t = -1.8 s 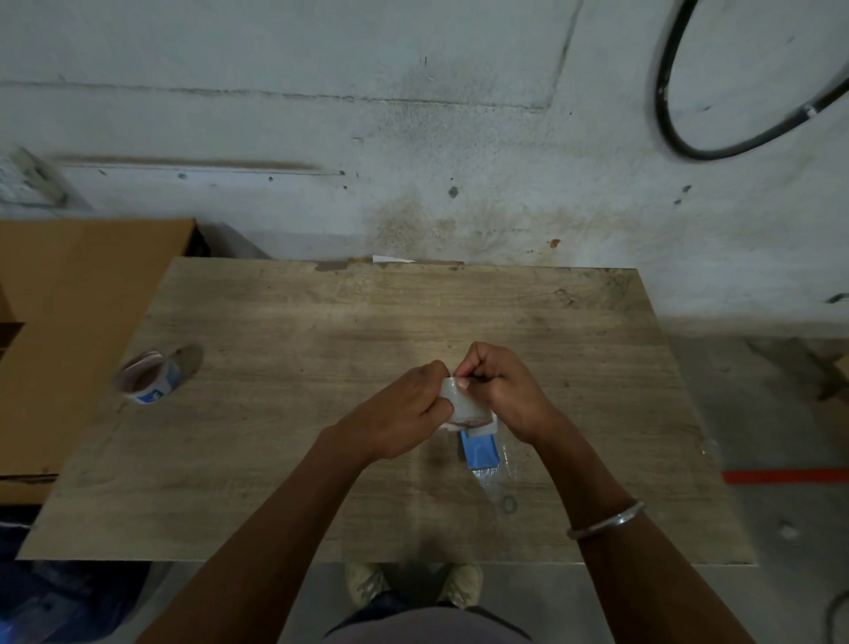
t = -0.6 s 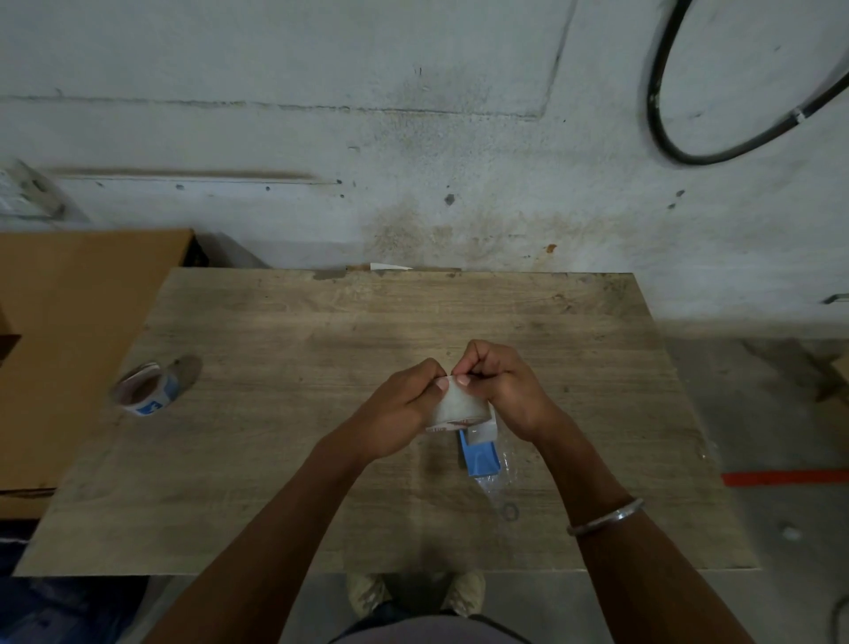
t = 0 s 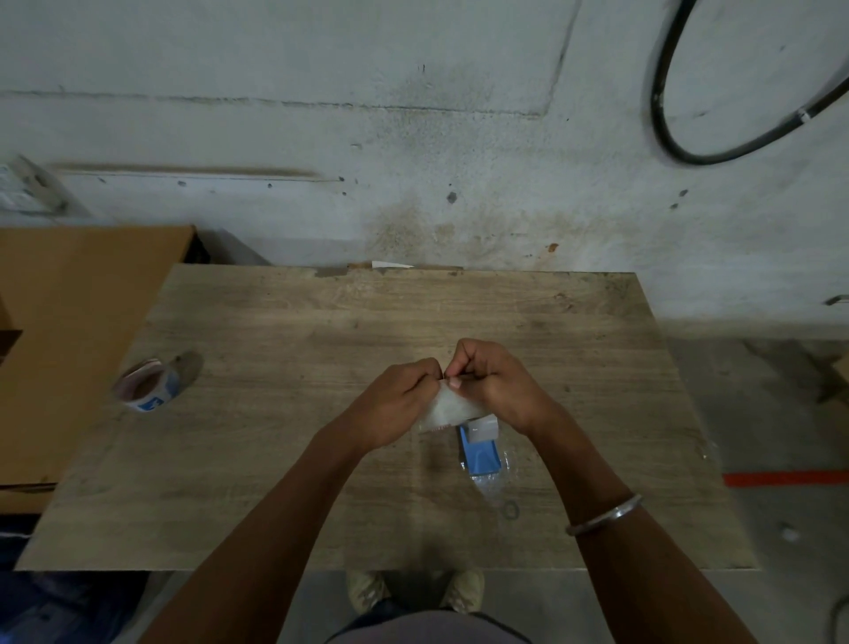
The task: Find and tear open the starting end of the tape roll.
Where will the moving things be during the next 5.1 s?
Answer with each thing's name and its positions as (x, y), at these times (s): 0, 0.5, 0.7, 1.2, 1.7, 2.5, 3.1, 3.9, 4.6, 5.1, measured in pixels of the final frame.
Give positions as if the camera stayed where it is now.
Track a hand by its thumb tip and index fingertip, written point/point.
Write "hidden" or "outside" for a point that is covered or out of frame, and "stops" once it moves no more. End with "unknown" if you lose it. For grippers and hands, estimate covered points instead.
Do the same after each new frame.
clear packing tape roll: (452, 404) (455, 409) (456, 411) (459, 418) (442, 416) (443, 368) (445, 369) (452, 378) stops
left hand: (435, 376)/(436, 398) (439, 372)/(436, 399) (436, 375)/(432, 401) (449, 401)/(449, 408) (433, 392)/(435, 403) (426, 364)/(426, 358) (413, 370)/(417, 372) (420, 354)/(423, 356) (431, 372)/(433, 375) (424, 378)/(424, 384)
right hand: (449, 383)/(449, 380) (451, 389)/(454, 385) (453, 389)/(456, 386) (449, 392)/(450, 387) (443, 397)/(442, 383) (442, 376)/(447, 355) (442, 378)/(450, 356) (459, 385)/(449, 362) (457, 378)/(447, 359) (455, 383)/(443, 365)

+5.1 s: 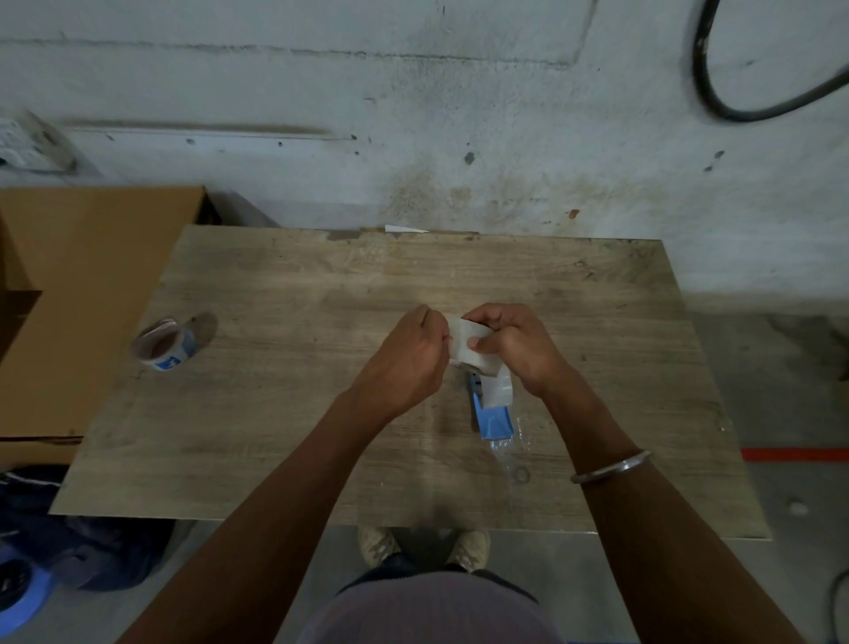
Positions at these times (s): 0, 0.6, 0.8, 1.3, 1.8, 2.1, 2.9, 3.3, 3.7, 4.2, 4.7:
clear packing tape roll: (474, 344) (467, 354) (467, 356) (472, 369) (469, 362) (470, 350) (469, 334) (468, 331) (466, 329) (463, 326) (473, 321)
left hand: (439, 342)/(439, 347) (454, 335)/(453, 310) (466, 347)/(459, 338) (460, 353)/(450, 360) (438, 326)/(450, 324) (461, 337)/(457, 320) (416, 308)/(420, 343) (418, 311)/(431, 322) (424, 309)/(429, 303) (410, 294)/(427, 316) (435, 313)/(439, 304)
right hand: (471, 348)/(460, 329) (476, 350)/(459, 334) (473, 349)/(455, 339) (472, 360)/(460, 348) (478, 352)/(463, 341) (477, 340)/(465, 331) (477, 336)/(474, 322) (480, 335)/(477, 320) (478, 329)/(476, 315) (479, 326)/(474, 311) (484, 320)/(480, 308)

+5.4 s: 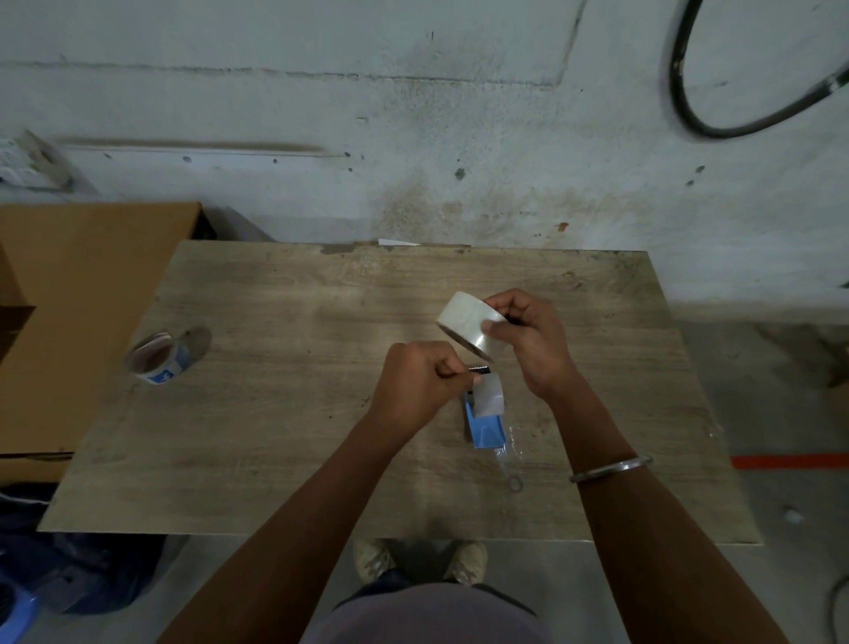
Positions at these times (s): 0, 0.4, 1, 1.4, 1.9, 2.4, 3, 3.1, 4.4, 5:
clear packing tape roll: (472, 325) (472, 324) (474, 365) (472, 365) (469, 360) (470, 361) (464, 365) (464, 366) (456, 362) (456, 314)
left hand: (477, 369)/(460, 375) (489, 385)/(511, 359) (467, 349)/(454, 354) (451, 353)/(450, 356) (450, 340)/(445, 351) (449, 352)/(447, 359) (442, 343)/(441, 361) (441, 345)/(444, 361) (439, 341)/(440, 350) (435, 317)/(433, 303)
right hand: (482, 328)/(481, 314) (483, 329)/(480, 316) (475, 363)/(465, 348) (473, 363)/(461, 347) (469, 355)/(457, 339) (474, 358)/(460, 344) (464, 360)/(453, 347) (464, 361)/(453, 348) (455, 364)/(449, 342) (447, 339)/(453, 316)

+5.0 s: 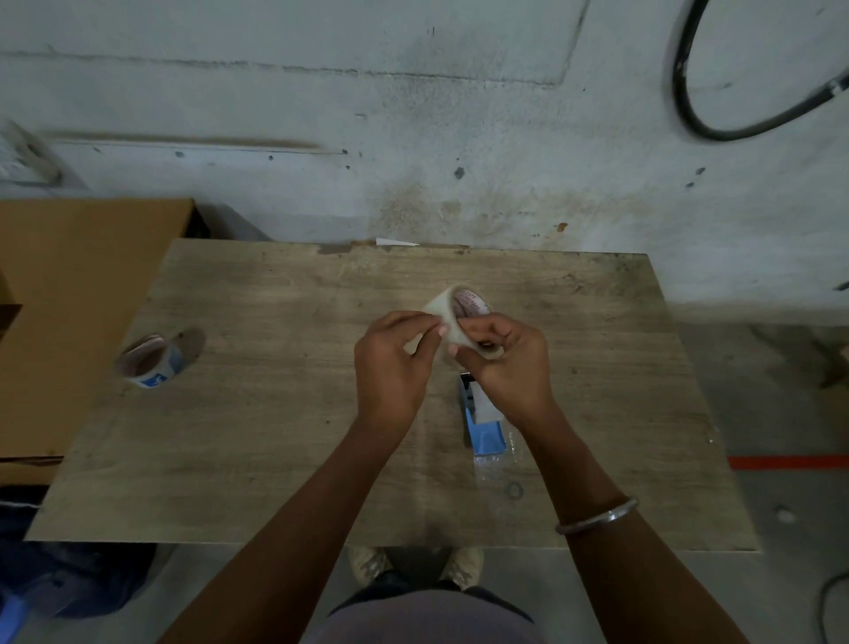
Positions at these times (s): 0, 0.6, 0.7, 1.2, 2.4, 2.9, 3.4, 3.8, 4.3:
clear packing tape roll: (459, 323) (469, 326) (474, 328) (471, 328) (472, 326) (474, 334) (477, 329) (481, 328) (474, 327)
left hand: (438, 325)/(436, 311) (434, 329)/(437, 329) (435, 331)/(436, 333) (440, 339)/(439, 338) (443, 321)/(442, 323) (441, 335)/(443, 334) (439, 326)/(442, 324) (455, 328)/(452, 316) (436, 330)/(439, 325)

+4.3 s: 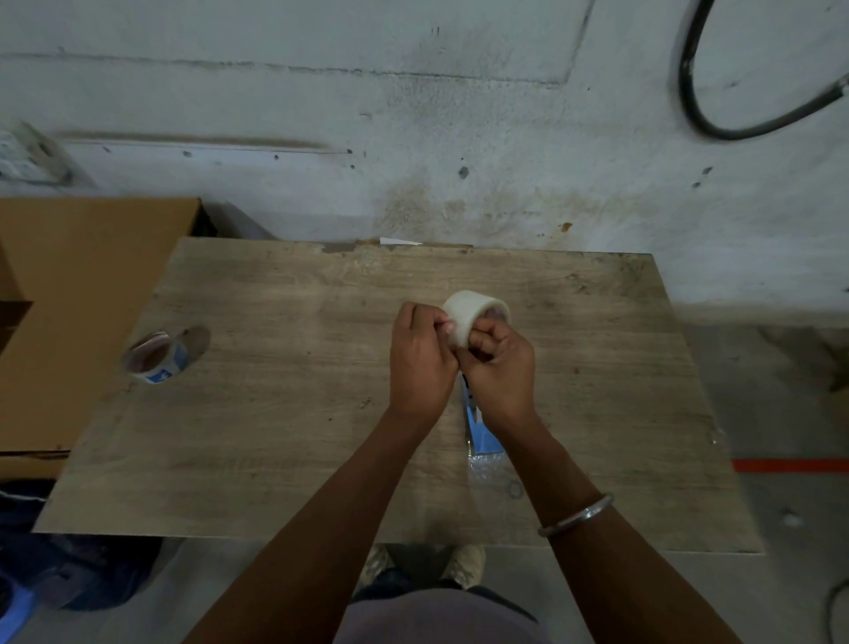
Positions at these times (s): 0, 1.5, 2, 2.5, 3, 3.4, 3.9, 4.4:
clear packing tape roll: (475, 325) (474, 329) (472, 332) (463, 346) (462, 346) (464, 345) (468, 344) (464, 339)
right hand: (453, 351)/(460, 328) (451, 354)/(460, 329) (459, 359)/(466, 330) (461, 344)/(458, 331) (465, 352)/(463, 331) (468, 361)/(467, 346) (460, 344)/(469, 346) (451, 341)/(462, 349)

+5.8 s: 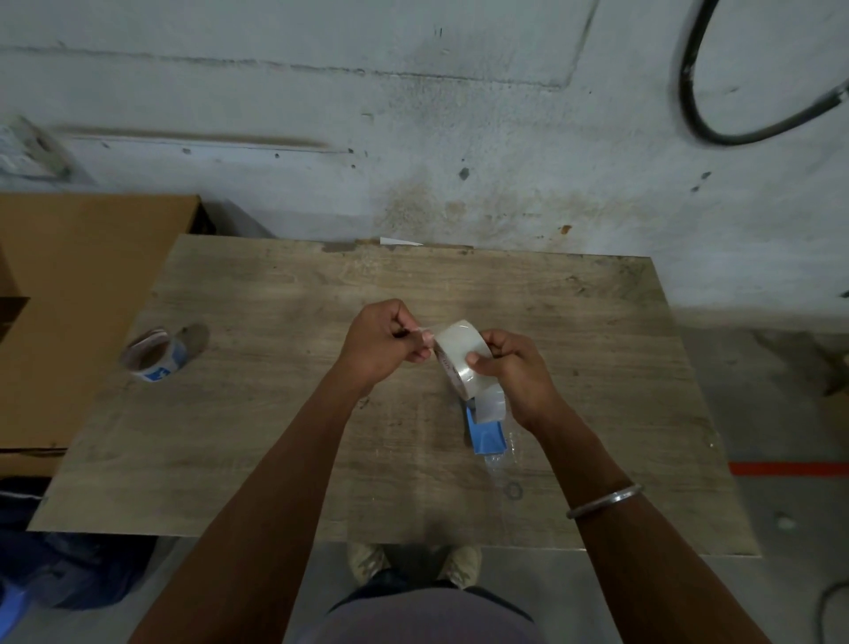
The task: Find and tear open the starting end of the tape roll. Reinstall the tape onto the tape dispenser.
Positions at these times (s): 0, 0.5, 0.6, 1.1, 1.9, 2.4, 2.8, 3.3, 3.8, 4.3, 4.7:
clear packing tape roll: (466, 360) (475, 367) (476, 371) (501, 381) (536, 391) (503, 400) (507, 398) (516, 394) (501, 391) (500, 394) (514, 409)
left hand: (426, 338)/(412, 334) (421, 344)/(408, 336) (418, 347)/(411, 338) (437, 352)/(437, 353) (497, 350)/(489, 368) (486, 351)/(481, 380) (481, 363)/(497, 374) (503, 362)/(513, 376) (495, 361)/(507, 375) (488, 367)/(486, 377) (479, 379)/(479, 388)
right hand: (469, 360)/(462, 345) (483, 372)/(469, 356) (488, 376)/(473, 361) (517, 390)/(507, 379) (542, 390)/(540, 381) (510, 389)/(508, 386) (502, 386)/(506, 384) (489, 392)/(519, 385) (495, 393)/(495, 380) (486, 405)/(512, 376) (509, 425)/(526, 395)

